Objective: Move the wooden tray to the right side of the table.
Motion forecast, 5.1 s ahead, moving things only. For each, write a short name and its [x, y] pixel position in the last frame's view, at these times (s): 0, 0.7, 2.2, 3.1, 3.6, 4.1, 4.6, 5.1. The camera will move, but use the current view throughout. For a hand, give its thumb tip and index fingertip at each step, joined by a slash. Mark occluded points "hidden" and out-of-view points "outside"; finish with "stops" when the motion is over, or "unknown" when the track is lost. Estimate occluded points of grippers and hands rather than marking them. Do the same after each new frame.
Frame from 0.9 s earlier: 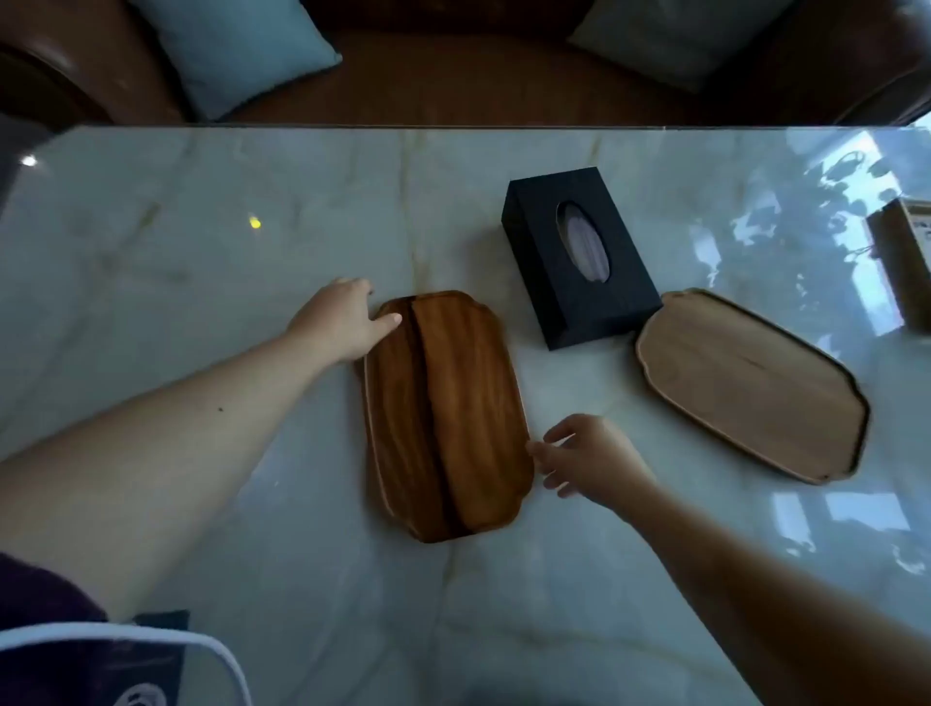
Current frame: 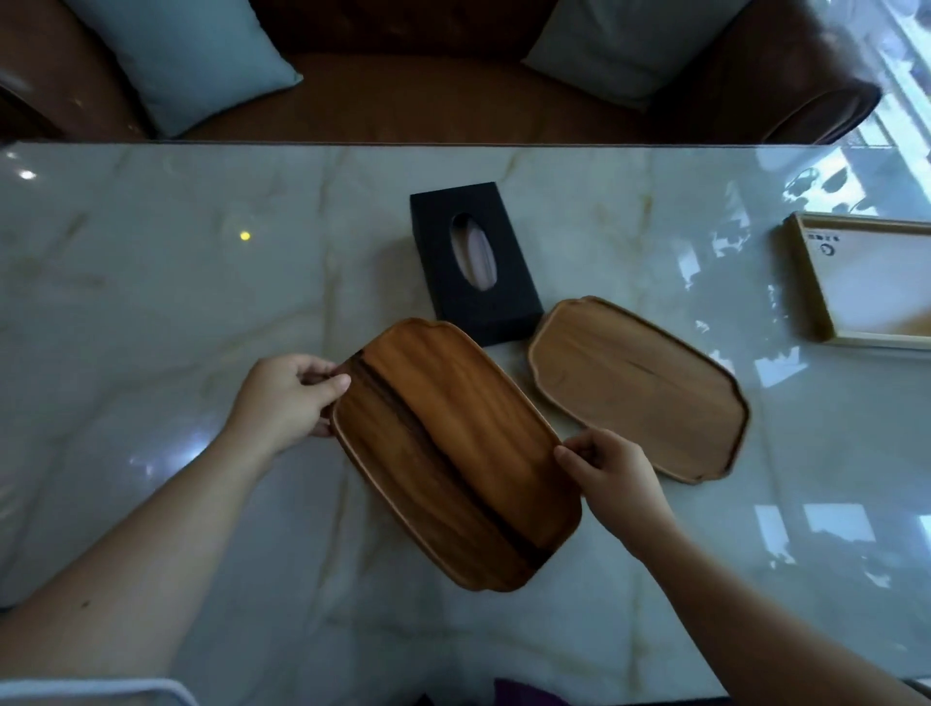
dark wooden tray with black stripe: [455, 454] [640, 425] [638, 419] [638, 428] [739, 437] [895, 451] [929, 457] [927, 459]
left hand: [344, 380]/[344, 375] [559, 385]/[538, 374] [559, 438]/[555, 452] [551, 405]/[541, 417] [673, 403]/[650, 400] [854, 425]/[844, 431] [885, 432]/[884, 435] [904, 437]/[873, 438]
right hand: [557, 450]/[559, 456] [745, 408]/[747, 416] [708, 340]/[701, 344] [769, 394]/[768, 420] [900, 419]/[895, 449] outside outside outside

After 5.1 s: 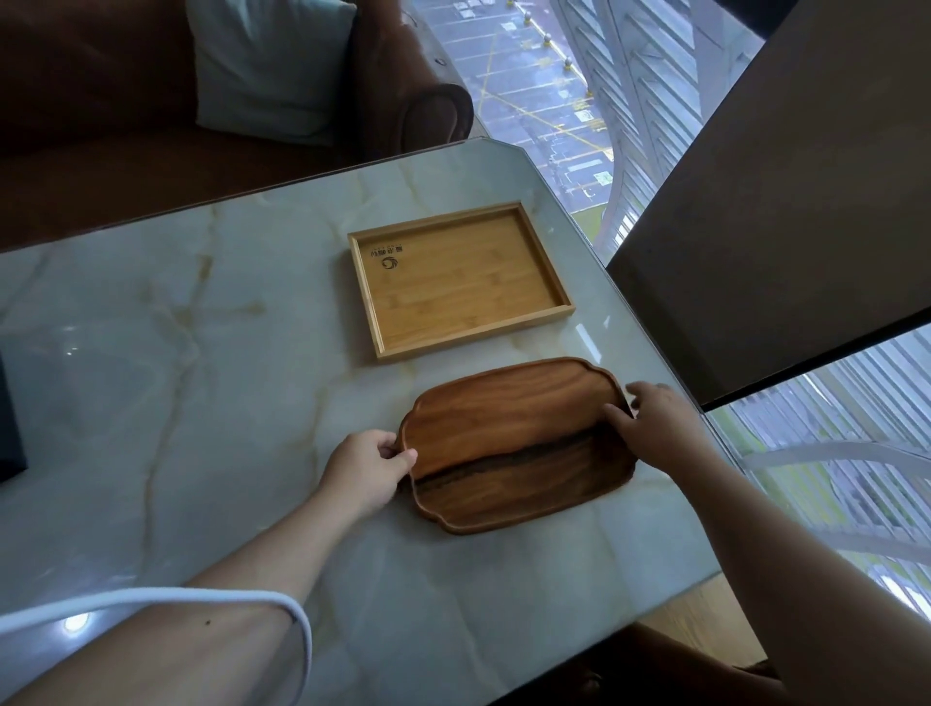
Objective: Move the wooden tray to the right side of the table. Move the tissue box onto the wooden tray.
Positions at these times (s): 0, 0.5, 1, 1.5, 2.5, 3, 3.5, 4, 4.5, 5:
black tissue box: [9, 429] [9, 429] [9, 429] [9, 429] [46, 421] [89, 456] [80, 457] [173, 414] [382, 301] [455, 274]
left hand: [420, 454]/[409, 460] [271, 450]/[247, 386] outside outside outside outside outside [36, 512]/[20, 382] [328, 355]/[303, 241] [417, 310]/[403, 214]
right hand: [604, 405]/[624, 392] [386, 410]/[391, 335] [137, 436]/[115, 353] outside [23, 382]/[62, 377] [66, 460]/[105, 457] [47, 511]/outside [175, 457]/[128, 346] [411, 331]/[367, 225] [493, 294]/[450, 206]

